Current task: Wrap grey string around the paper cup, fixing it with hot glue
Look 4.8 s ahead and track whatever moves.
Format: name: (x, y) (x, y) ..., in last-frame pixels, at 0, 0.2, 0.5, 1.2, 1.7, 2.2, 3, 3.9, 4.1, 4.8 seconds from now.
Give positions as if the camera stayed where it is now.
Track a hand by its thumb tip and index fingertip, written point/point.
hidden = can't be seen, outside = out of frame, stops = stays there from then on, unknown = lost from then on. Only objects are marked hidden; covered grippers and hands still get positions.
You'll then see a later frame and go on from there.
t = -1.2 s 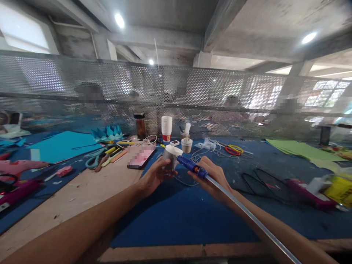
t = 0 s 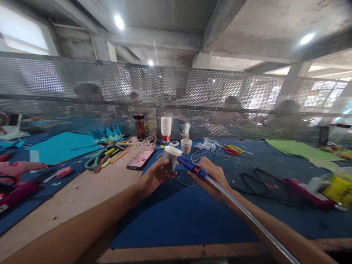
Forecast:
left hand: (169, 161)/(174, 158) (169, 161)/(173, 158) (169, 161)/(173, 158) (168, 159)/(174, 158) (167, 159)/(174, 158) (167, 159)/(174, 159) (165, 159)/(175, 158) (164, 157)/(176, 158) stops

